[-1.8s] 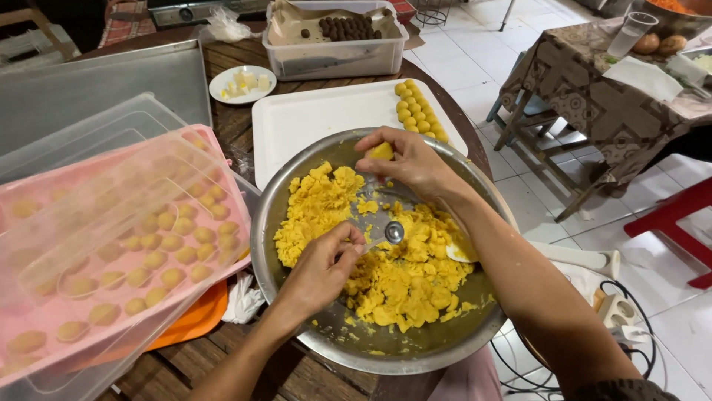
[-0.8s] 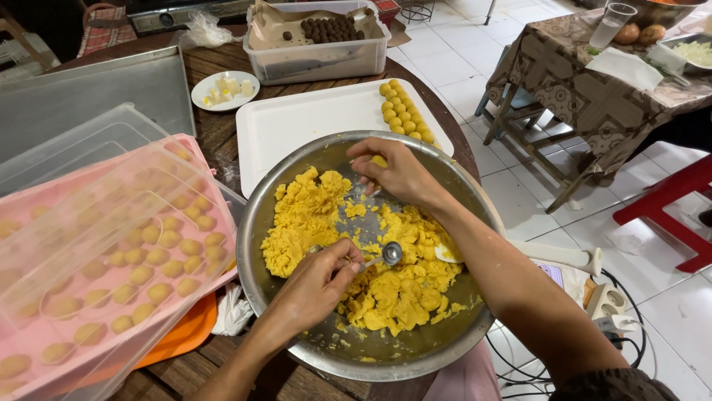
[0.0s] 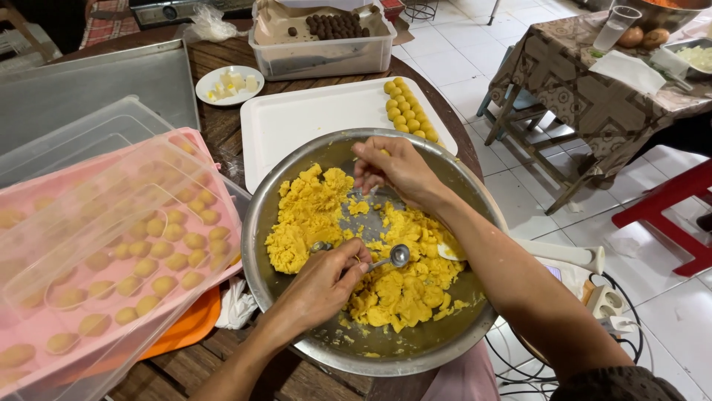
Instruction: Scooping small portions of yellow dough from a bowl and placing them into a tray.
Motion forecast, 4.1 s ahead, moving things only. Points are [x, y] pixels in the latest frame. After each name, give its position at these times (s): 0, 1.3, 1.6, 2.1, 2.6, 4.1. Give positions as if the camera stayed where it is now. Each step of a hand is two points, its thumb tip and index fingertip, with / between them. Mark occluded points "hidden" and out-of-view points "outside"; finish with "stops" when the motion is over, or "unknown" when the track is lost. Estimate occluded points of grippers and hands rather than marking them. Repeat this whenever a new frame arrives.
right hand: [354, 153]/[360, 169] [383, 119]/[371, 163] [370, 127]/[362, 158] [367, 136]/[355, 166] [348, 169]/[357, 168] [349, 152]/[350, 185]

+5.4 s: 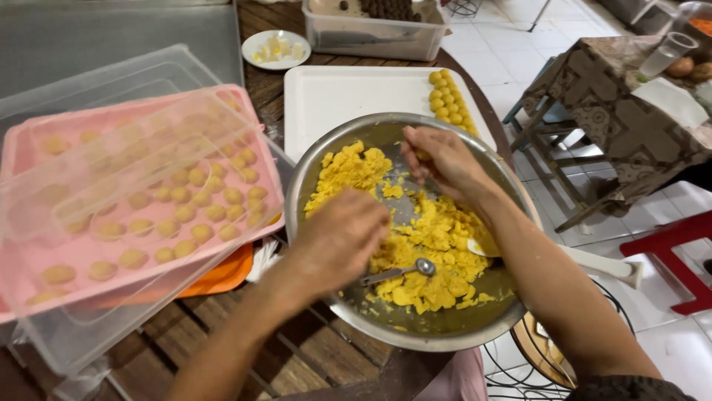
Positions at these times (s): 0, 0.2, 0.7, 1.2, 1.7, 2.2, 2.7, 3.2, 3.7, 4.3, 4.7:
metal measuring spoon set: [387, 274] [387, 274] [387, 274] [387, 274] [387, 274] [387, 274] [387, 274] [387, 274] [402, 268] [388, 213] [390, 214]
clear plastic lid: [136, 192] [136, 192] [132, 199] [86, 195] [65, 176] [66, 169] [104, 216] [156, 202] stops
small yellow dough ball: [423, 155] hidden hidden hidden [157, 211] hidden hidden hidden hidden hidden hidden
left hand: [378, 236]/[388, 229] [267, 206]/[269, 192] [173, 295]/[181, 253] [33, 269]/[51, 245] outside/[17, 248] outside/[10, 249] [90, 296]/[118, 267] [333, 267]/[335, 254] [384, 281]/[393, 263] [387, 223]/[389, 215] [387, 225]/[391, 218]
right hand: [407, 137]/[403, 150] [400, 129]/[404, 157] [368, 143]/[371, 150] [313, 135]/[329, 167] [162, 243]/[157, 217] [47, 246]/[48, 231] [314, 207]/[304, 203] [395, 244]/[391, 222] [418, 232]/[415, 227] [403, 207]/[404, 205] [412, 210]/[405, 202]

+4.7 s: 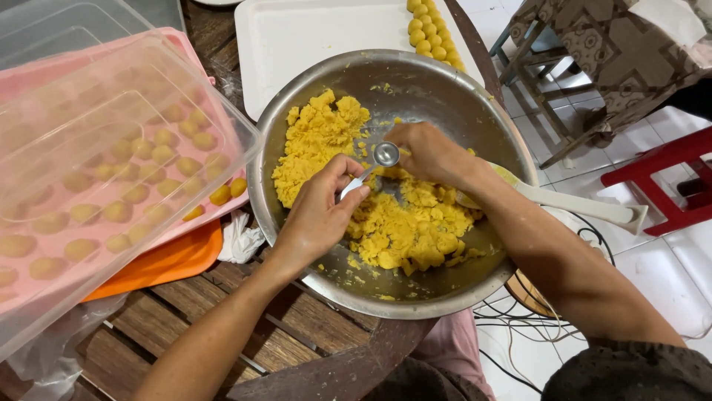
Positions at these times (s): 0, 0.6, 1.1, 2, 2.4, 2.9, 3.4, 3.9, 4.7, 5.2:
metal measuring spoon set: [366, 174] [360, 169] [355, 164] [355, 168] [352, 163] [361, 162] [354, 170] [356, 166] [363, 163] [367, 168]
small yellow dough ball: hidden hidden hidden [369, 148] [367, 143] [373, 145] [364, 157] [371, 152] [382, 144] [388, 150]
left hand: [363, 187]/[367, 179] [352, 184]/[359, 178] [344, 181]/[355, 175] [343, 180]/[357, 174] [340, 176]/[356, 169] [346, 181]/[363, 171] [349, 181]/[366, 178] [344, 174]/[363, 167] [349, 175]/[368, 169] [355, 175]/[374, 172]
right hand: [392, 164]/[384, 156] [388, 151]/[384, 150] [390, 141]/[365, 136] [378, 140]/[363, 126] [381, 146]/[370, 127] [388, 119]/[373, 128] [369, 158]/[356, 154] [365, 146]/[345, 143] [392, 99]/[348, 115] [396, 90]/[347, 141]

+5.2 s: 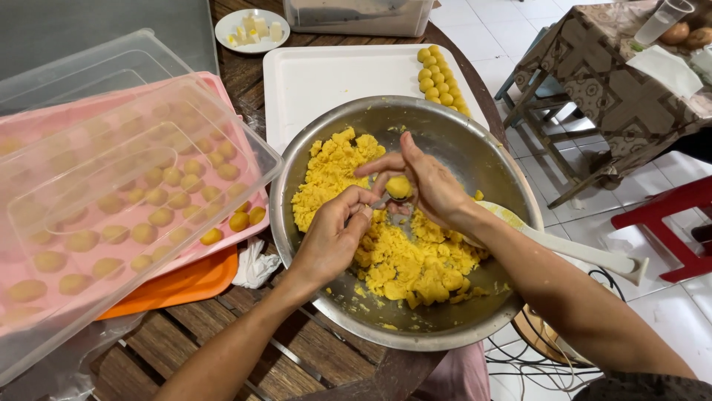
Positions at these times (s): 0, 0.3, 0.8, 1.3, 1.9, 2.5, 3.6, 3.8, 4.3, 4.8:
left hand: [367, 209]/[384, 207] [369, 213]/[385, 210] [370, 225]/[386, 223] [375, 223]/[391, 224] [371, 216]/[386, 215] [370, 210]/[386, 207] [370, 219]/[379, 223] [373, 216]/[381, 218] [370, 209]/[383, 209] [371, 211]/[385, 214]
right hand: [407, 135]/[360, 177] [402, 143]/[372, 200] [374, 176]/[369, 202] [393, 149]/[370, 198] [412, 133]/[365, 179] [399, 154]/[368, 187] [370, 171]/[367, 200] [383, 160]/[369, 200] [398, 158]/[369, 184] [366, 187]/[368, 202]

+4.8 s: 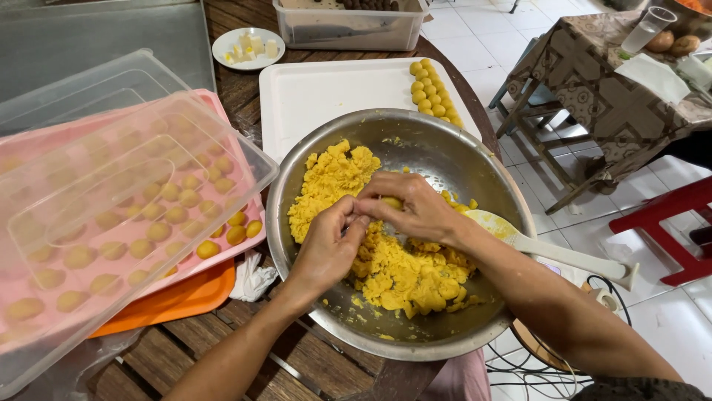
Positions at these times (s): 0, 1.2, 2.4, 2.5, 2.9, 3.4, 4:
small yellow dough ball: [390, 204] [385, 200] [386, 189] [386, 190] [381, 190] [382, 191] [384, 197]
left hand: [364, 222]/[378, 225] [363, 219]/[373, 222] [357, 211]/[371, 214] [357, 211]/[371, 213] [355, 212]/[366, 213] [354, 216]/[364, 218] [355, 222]/[367, 225]
right hand: [359, 199]/[362, 213] [358, 191]/[358, 205] [394, 154]/[365, 172] [393, 156]/[364, 171] [370, 198]/[357, 181] [373, 199]/[359, 182] [375, 201]/[363, 195]

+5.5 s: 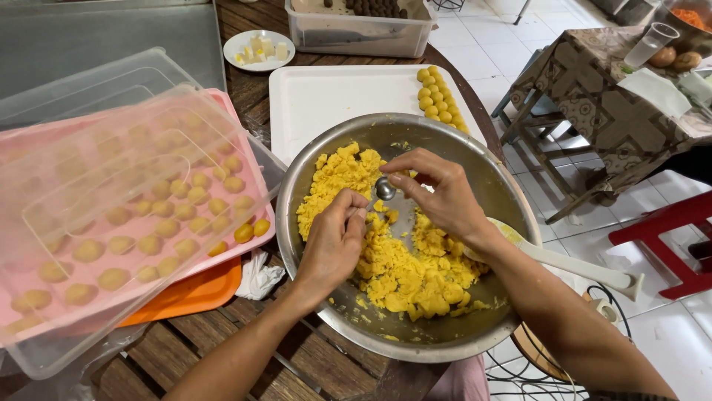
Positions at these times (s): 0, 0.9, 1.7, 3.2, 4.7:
metal measuring spoon set: [373, 202] [392, 232] [399, 229] [381, 250] [381, 251]
small yellow dough ball: hidden [421, 175] hidden hidden [421, 201]
left hand: [360, 217]/[372, 217] [377, 242]/[387, 247] [387, 249]/[393, 244] [369, 256]/[370, 254] [360, 279]/[371, 264]
right hand: [390, 180]/[381, 171] [427, 147]/[393, 167] [404, 178]/[408, 199] [435, 245]/[440, 253] [403, 171]/[407, 208]

